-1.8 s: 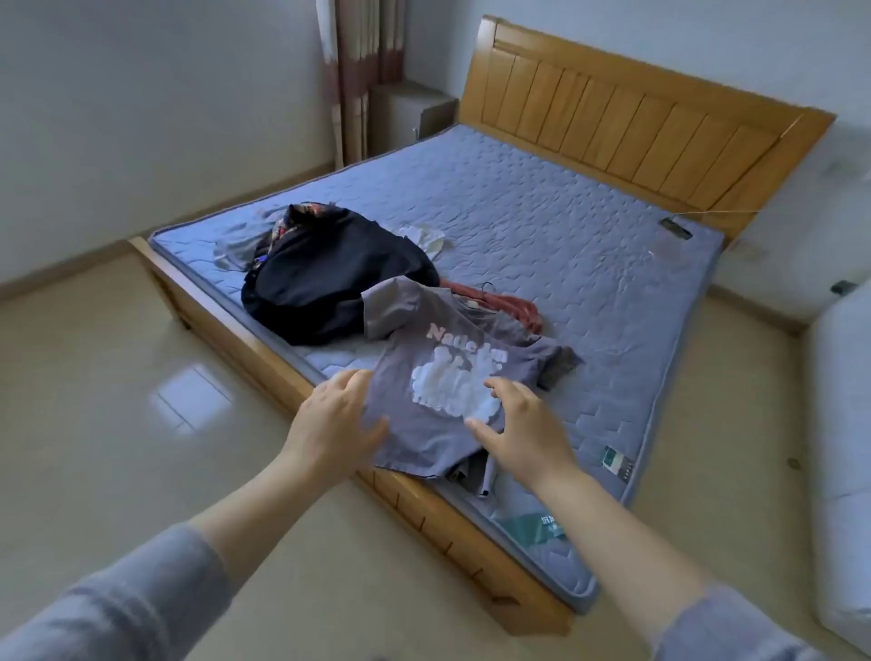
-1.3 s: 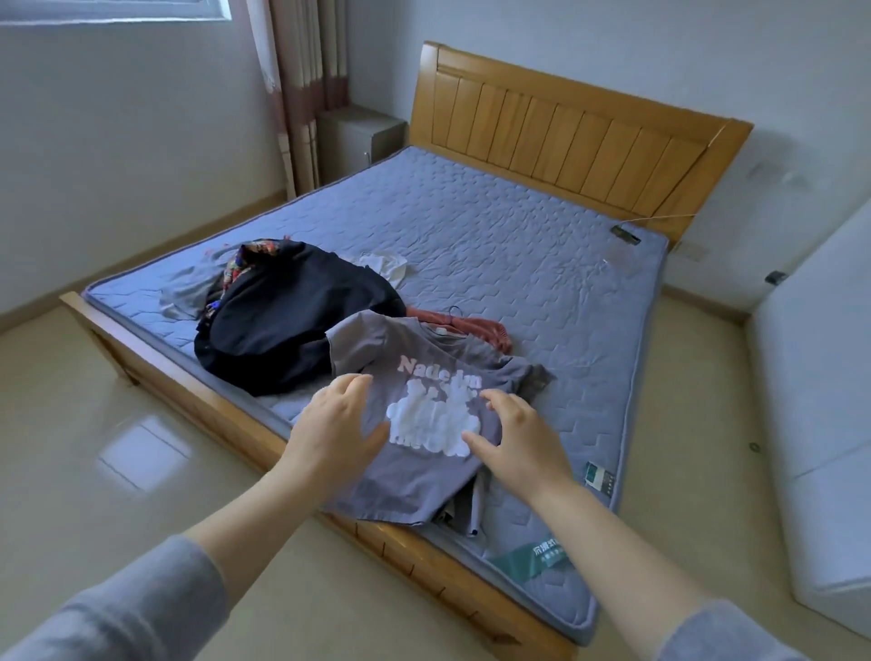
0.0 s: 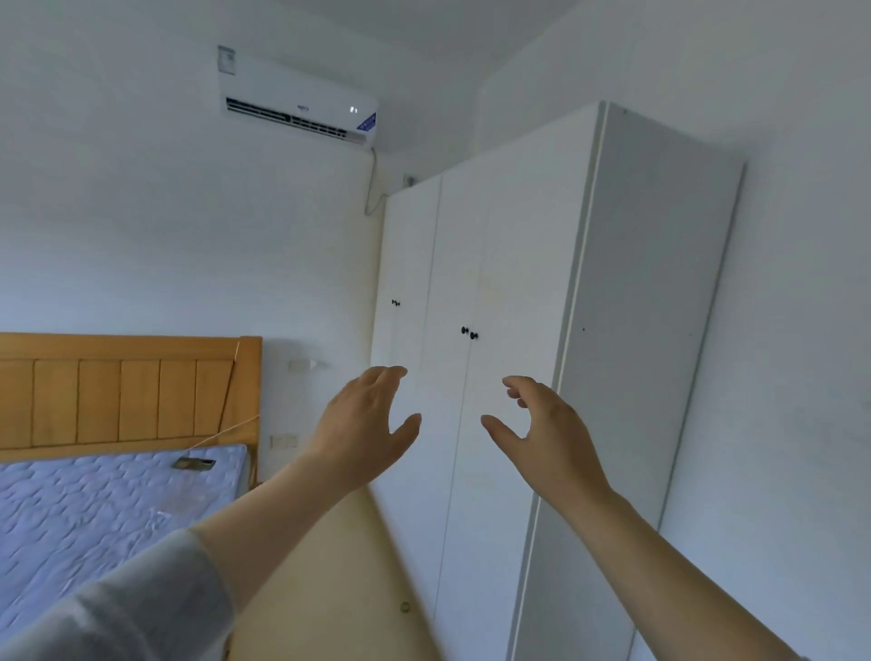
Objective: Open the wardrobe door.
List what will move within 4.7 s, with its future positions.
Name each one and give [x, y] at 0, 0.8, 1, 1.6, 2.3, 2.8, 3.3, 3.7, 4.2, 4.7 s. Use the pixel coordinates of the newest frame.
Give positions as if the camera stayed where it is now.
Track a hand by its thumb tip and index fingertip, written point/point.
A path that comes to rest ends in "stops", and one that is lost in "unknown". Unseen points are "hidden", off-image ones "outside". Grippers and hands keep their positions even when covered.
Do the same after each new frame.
white wardrobe door with black knob: [512, 386] [512, 386] [512, 386] [512, 386] [479, 297] [454, 290] [423, 292] [407, 292] [403, 296] [401, 302]
left hand: [417, 409]/[402, 362] [438, 337]/[432, 317] [439, 332]/[434, 314] [441, 334]/[442, 322] [454, 330]/[458, 311] [458, 336]/[465, 313] [456, 335]/[465, 314] [440, 310]/[445, 309] [434, 309]/[437, 313] [435, 323]/[439, 322]
right hand: [486, 417]/[503, 382] [471, 337]/[481, 324] [469, 331]/[478, 319] [464, 337]/[474, 327] [464, 338]/[470, 332] [461, 340]/[470, 332] [449, 340]/[455, 333] [434, 341]/[440, 334] [433, 357]/[451, 344] [426, 363]/[445, 345]

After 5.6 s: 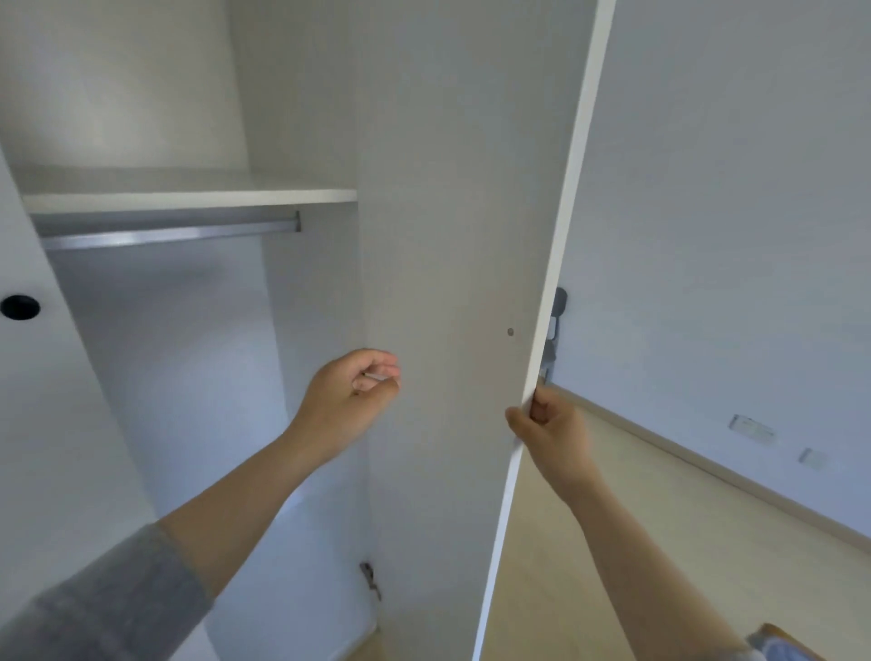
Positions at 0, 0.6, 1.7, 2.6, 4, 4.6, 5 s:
white wardrobe door with black knob: [452, 320] [485, 319] [325, 261] stops
white wardrobe door with black knob: [54, 457] [54, 457] [54, 457] outside hidden hidden hidden
left hand: [391, 379]/[399, 365] [443, 387]/[449, 372] [33, 341]/outside outside unknown
right hand: [511, 418]/[530, 433] [549, 391]/[558, 390] [211, 367]/[194, 356] [142, 333]/[123, 325] unknown

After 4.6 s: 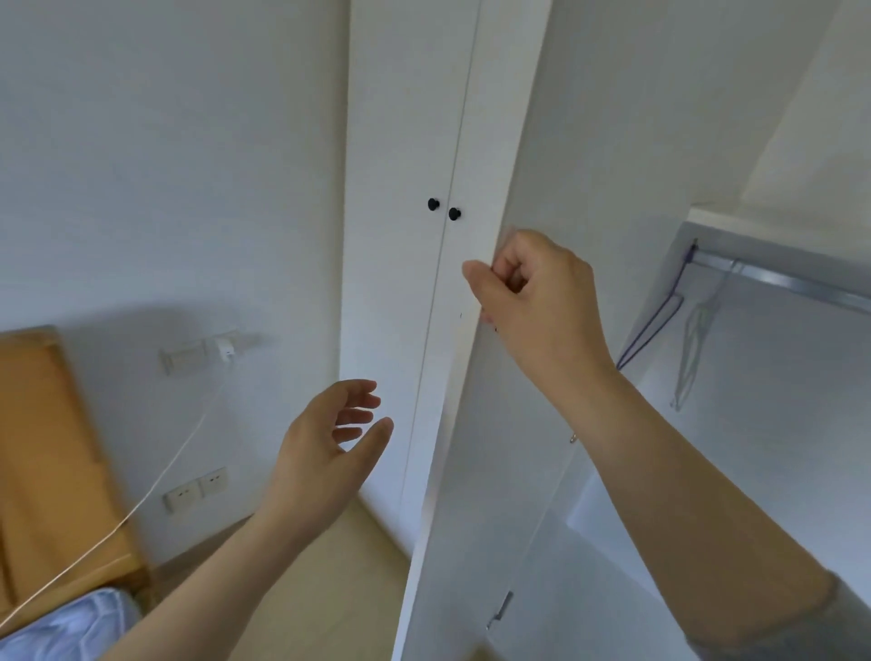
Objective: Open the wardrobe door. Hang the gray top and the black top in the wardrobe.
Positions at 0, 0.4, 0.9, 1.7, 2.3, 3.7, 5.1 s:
white wardrobe door with black knob: [558, 341] [569, 307] stops
left hand: [382, 419]/[378, 388] [448, 429]/[449, 407] [823, 530]/[847, 506] unknown
right hand: [474, 263]/[502, 290] [536, 319]/[543, 329] outside unknown

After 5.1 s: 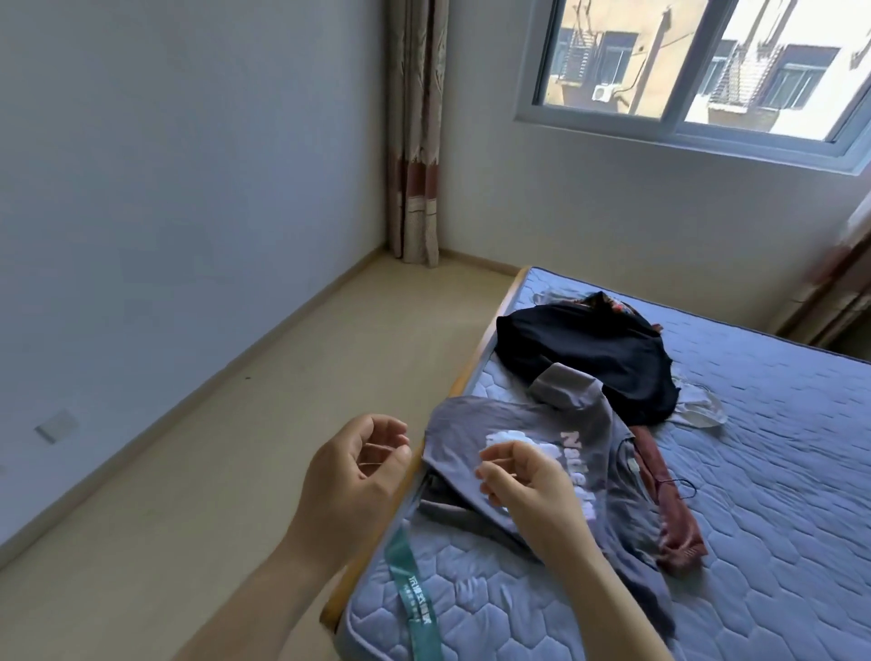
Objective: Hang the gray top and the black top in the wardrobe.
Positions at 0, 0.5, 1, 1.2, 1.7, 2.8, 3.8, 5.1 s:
left hand: [404, 444]/[407, 438] [283, 353]/[284, 345] [334, 280]/[336, 273] [351, 269]/[353, 263] [390, 233]/[392, 229] [563, 261]/[565, 258] [631, 373]/[635, 376] [626, 439]/[627, 434]
right hand: [484, 468]/[480, 462] [356, 379]/[351, 373] [387, 311]/[385, 306] [399, 296]/[398, 292] [418, 271]/[418, 267] [566, 297]/[567, 292] [636, 391]/[637, 387] [615, 436]/[617, 432]

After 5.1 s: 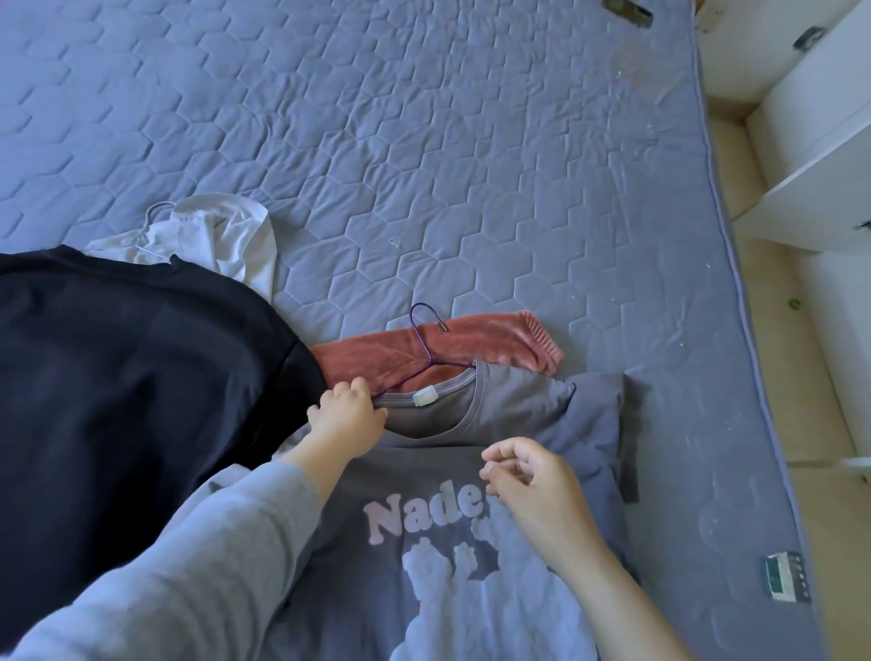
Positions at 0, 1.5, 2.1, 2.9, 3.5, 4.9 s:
gray printed T-shirt on purple hanger: [456, 552] hidden hidden hidden hidden outside

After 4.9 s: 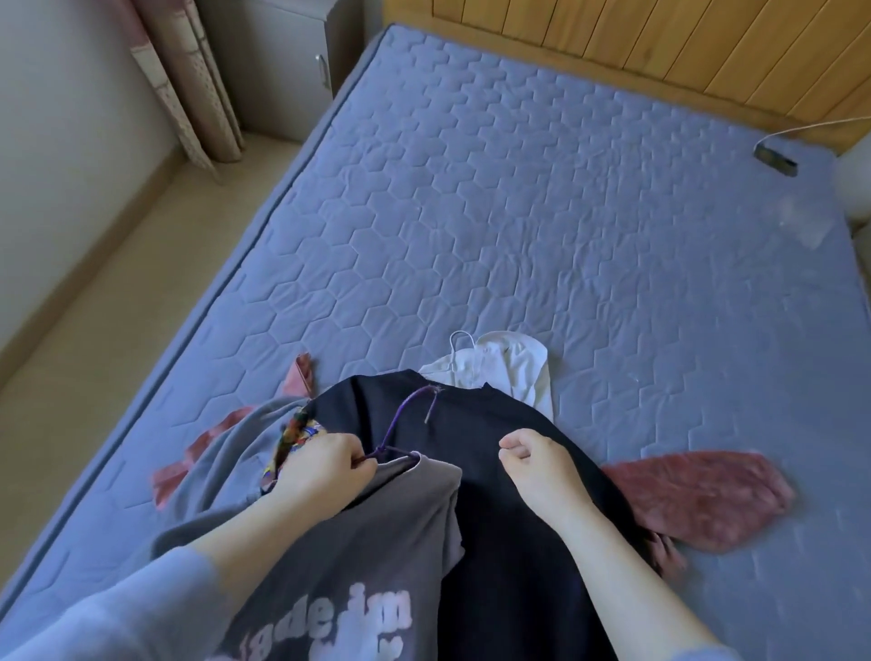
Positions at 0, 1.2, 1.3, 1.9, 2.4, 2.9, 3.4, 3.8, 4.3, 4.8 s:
gray printed T-shirt on purple hanger: [354, 586] [372, 517] [372, 519] [354, 618] outside hidden hidden hidden hidden hidden
black top on white hanger: [504, 525] [492, 469] [499, 473] [508, 563] outside hidden hidden hidden hidden hidden
left hand: [371, 450]/[351, 470] [371, 430]/[355, 443] [370, 431]/[352, 445] [363, 465]/[346, 502] outside unknown
right hand: [507, 449]/[499, 445] [485, 399]/[496, 393] [487, 399]/[499, 393] [498, 450]/[505, 470] outside unknown

